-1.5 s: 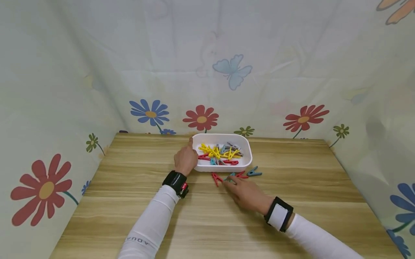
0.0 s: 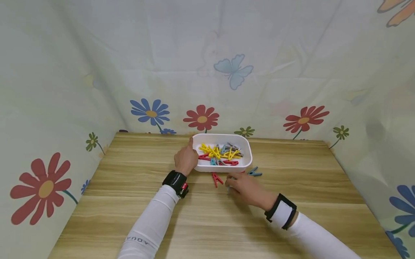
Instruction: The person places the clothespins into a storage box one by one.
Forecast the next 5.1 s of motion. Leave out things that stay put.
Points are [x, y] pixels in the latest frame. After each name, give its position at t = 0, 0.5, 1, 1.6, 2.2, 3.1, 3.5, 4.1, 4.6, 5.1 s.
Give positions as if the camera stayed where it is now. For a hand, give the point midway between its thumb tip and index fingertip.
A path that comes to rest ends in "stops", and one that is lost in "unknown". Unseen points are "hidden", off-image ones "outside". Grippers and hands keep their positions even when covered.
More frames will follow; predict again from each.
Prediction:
light blue clothespin: [230, 173] [225, 157] [221, 151] hidden hidden hidden hidden hidden hidden hidden
blue clothespin: [255, 173] [255, 173] [255, 173] [255, 173] [255, 173] [253, 176] [248, 155] [230, 148] [224, 149] hidden
right hand: [230, 186] [224, 158] [221, 150] [231, 151] [256, 165] [254, 177] [250, 157] [230, 149] [224, 151] [226, 150]

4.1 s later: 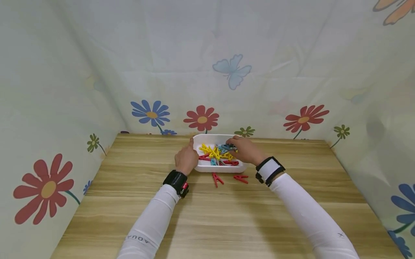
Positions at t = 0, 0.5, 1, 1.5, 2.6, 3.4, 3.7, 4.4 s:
red clothespin: [241, 178] [241, 178] [241, 178] hidden hidden [236, 165] [235, 153] [228, 141]
right hand: [230, 149] [224, 151] [226, 150] [225, 176] [234, 189] [236, 167] [232, 153] [227, 142]

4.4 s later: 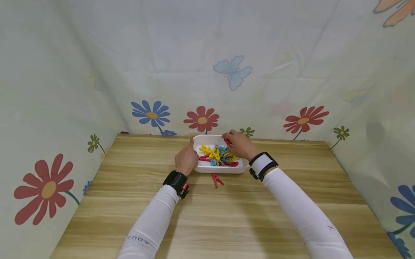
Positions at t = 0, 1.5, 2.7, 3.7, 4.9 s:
red clothespin: [228, 142] hidden [226, 158] hidden hidden
red clothespin: [217, 180] [217, 180] hidden [225, 152] [225, 156]
right hand: [227, 143] [217, 163] [222, 196] [228, 157] [223, 148]

